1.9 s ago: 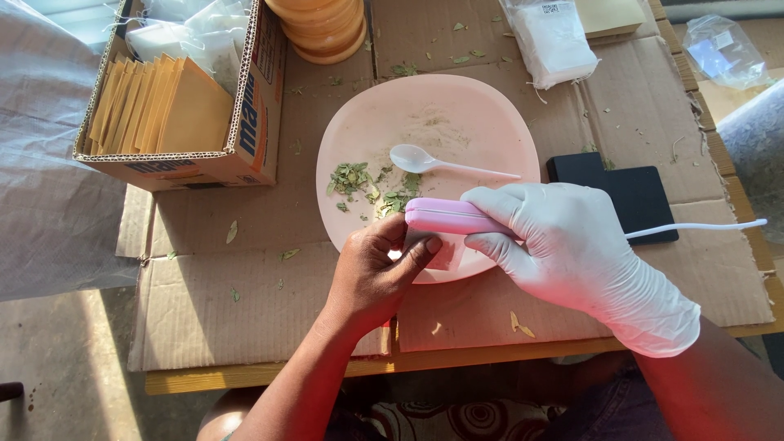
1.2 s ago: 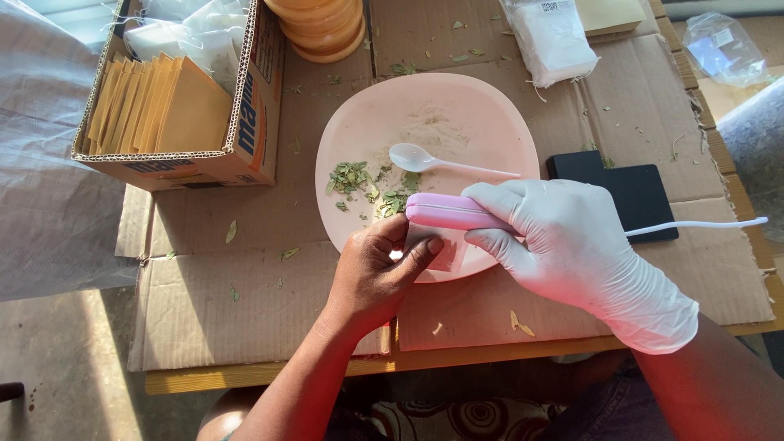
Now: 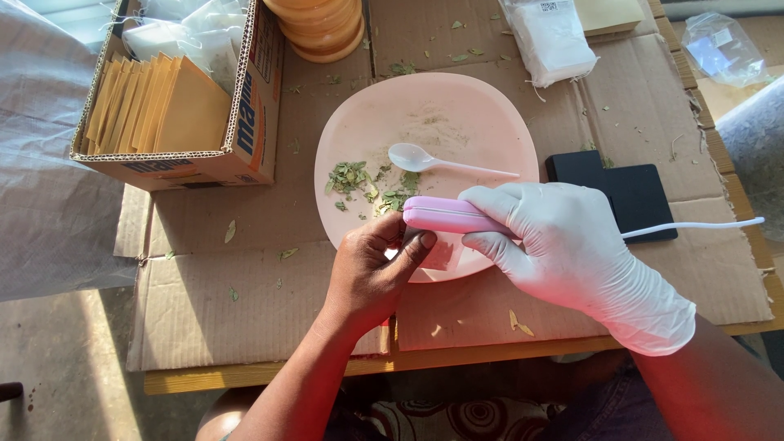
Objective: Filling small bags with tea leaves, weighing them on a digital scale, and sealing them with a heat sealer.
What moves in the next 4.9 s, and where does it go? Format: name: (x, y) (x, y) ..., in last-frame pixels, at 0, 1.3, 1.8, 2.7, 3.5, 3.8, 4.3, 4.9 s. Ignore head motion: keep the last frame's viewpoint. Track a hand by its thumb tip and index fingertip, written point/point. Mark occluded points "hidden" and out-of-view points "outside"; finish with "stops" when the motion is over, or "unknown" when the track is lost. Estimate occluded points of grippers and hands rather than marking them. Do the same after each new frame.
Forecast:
pink heat sealer: (486, 218) (678, 123) (657, 128) (677, 137) stops
filled white tea bag: (434, 250) (385, 259) (372, 265) (382, 291) stops
brown paper envelope: (608, 13) (608, 13) (608, 13) (608, 13) outside (573, 61) (447, 210) (439, 213)
left hand: (429, 236)/(424, 249) (377, 255)/(360, 281) (367, 268)/(349, 264) (345, 222)/(333, 214) (332, 221)/(324, 213) (362, 211)/(351, 194) (435, 197)/(436, 188) (419, 185)/(431, 177)
right hand: (466, 231)/(464, 208) (644, 124)/(667, 129) (627, 113)/(687, 119) (625, 48)/(620, 9) outside (636, 70)/(617, 38) (482, 221)/(471, 198) (475, 233)/(458, 207)

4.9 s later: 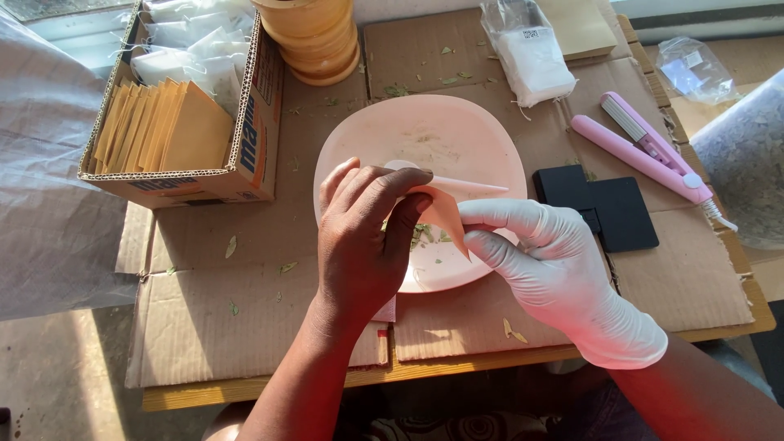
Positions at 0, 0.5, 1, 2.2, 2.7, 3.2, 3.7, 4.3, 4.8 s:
brown paper envelope: (435, 216) (433, 212) (424, 195) (436, 194) (437, 194) (438, 193) (439, 192) (442, 178) (452, 201)
left hand: (416, 191)/(427, 183) (420, 191)/(426, 179) (431, 197)/(410, 163) (453, 219)/(433, 158) (451, 218)/(433, 157) (451, 218)/(437, 160) (451, 219)/(437, 161) (455, 222)/(434, 173) (456, 233)/(443, 186)
right hand: (469, 236)/(452, 212) (465, 236)/(451, 210) (483, 209)/(475, 189) (456, 233)/(448, 206) (460, 231)/(446, 211) (459, 231)/(447, 208) (461, 230)/(448, 208) (467, 225)/(453, 210) (476, 224)/(470, 196)

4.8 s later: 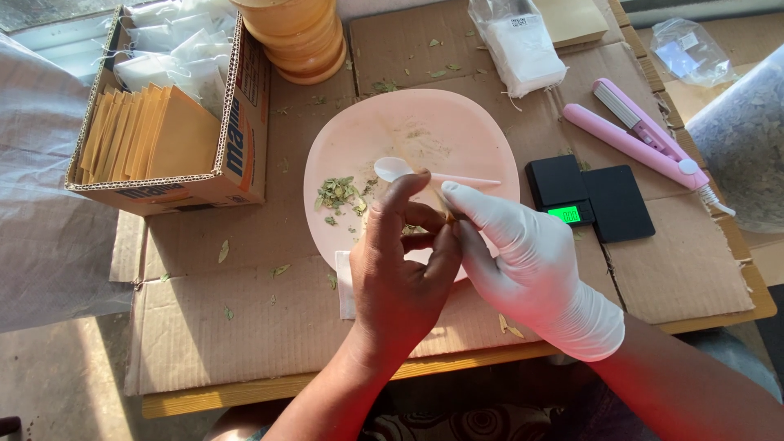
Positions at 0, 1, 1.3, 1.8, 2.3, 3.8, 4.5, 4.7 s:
brown paper envelope: (437, 198) (413, 207) (415, 193) (407, 212) (423, 229) (442, 242) (440, 226) (438, 225)
left hand: (443, 230)/(427, 183) (433, 237)/(429, 186) (428, 215)/(410, 173) (376, 206)/(358, 175) (387, 202)/(381, 178) (397, 260)/(450, 196) (389, 217)/(425, 189) (367, 223)/(414, 184)
right hand: (464, 221)/(455, 193) (463, 223)/(444, 214) (474, 212)/(460, 209) (483, 214)/(466, 203) (473, 221)/(467, 223) (491, 226)/(507, 253) (475, 235)/(458, 152) (473, 234)/(457, 153)

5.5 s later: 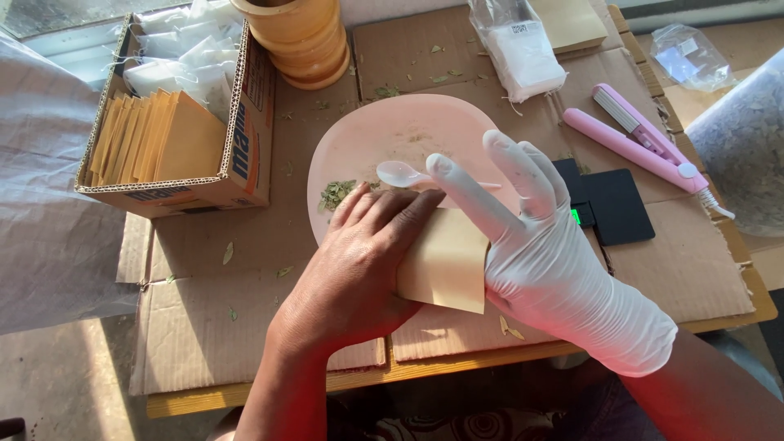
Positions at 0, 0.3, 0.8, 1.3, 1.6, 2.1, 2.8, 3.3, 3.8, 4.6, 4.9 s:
filled white tea bag: (373, 305) (373, 305) (373, 305) (373, 305) (373, 305) (373, 305) (423, 235) (443, 227) stops
brown paper envelope: (432, 257) (431, 248) (421, 254) (397, 277) (364, 272) (320, 253) (333, 242) (366, 239) (380, 240) (391, 249) (393, 249)
left hand: (432, 294)/(438, 193) (430, 289)/(435, 194) (424, 293)/(427, 203) (408, 328)/(414, 226) (394, 326)/(381, 224) (353, 288)/(332, 206) (358, 283)/(337, 199) (379, 269)/(365, 199) (383, 269)/(374, 199) (396, 286)/(386, 205) (394, 286)/(384, 205)
right hand: (504, 221)/(446, 189) (488, 230)/(453, 166) (474, 244)/(498, 258) (437, 244)/(411, 215) (431, 259)/(405, 251) (378, 266)/(371, 240) (435, 220)/(440, 218) (459, 206)/(458, 202) (455, 203)/(461, 203) (430, 244)/(433, 195) (432, 240)/(439, 193)

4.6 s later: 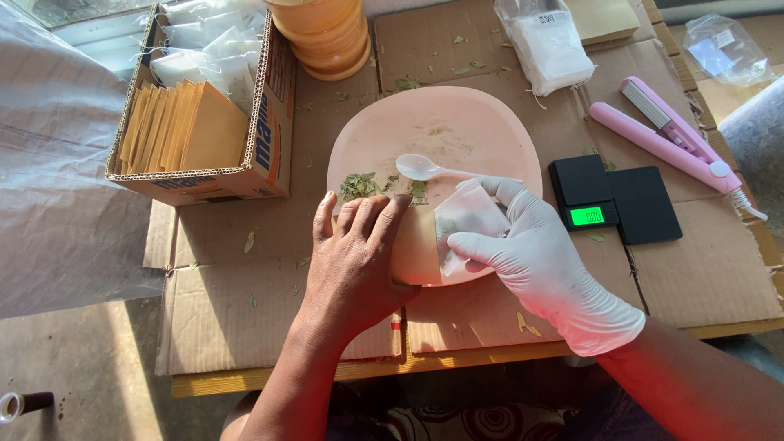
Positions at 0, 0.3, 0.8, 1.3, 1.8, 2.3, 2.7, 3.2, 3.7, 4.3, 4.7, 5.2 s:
filled white tea bag: (467, 225) (467, 225) (466, 225) (466, 227) (466, 226) (460, 232) (454, 237) (449, 244) (445, 247) (450, 248) (448, 268) (453, 281)
brown paper envelope: (409, 245) (411, 245) (412, 245) (416, 244) (418, 244) (417, 243) (418, 242) (415, 246) (417, 250) (417, 251) (411, 270) (413, 281)
left hand: (413, 282)/(405, 202) (411, 282)/(404, 202) (421, 281)/(405, 197) (442, 277)/(412, 201) (440, 276)/(412, 200) (434, 272)/(408, 197) (437, 276)/(409, 195) (428, 281)/(411, 201) (453, 285)/(416, 202) (426, 285)/(420, 204) (425, 311)/(440, 215) (425, 315)/(456, 233)
right hand: (449, 241)/(453, 192) (451, 238)/(459, 190) (449, 238)/(455, 202) (448, 238)/(457, 203) (447, 241)/(460, 216) (452, 227)/(455, 217) (446, 240)/(453, 220) (449, 245)/(449, 222) (441, 248)/(442, 234) (459, 235)/(452, 201) (460, 300)/(431, 266) (452, 279)/(441, 271)

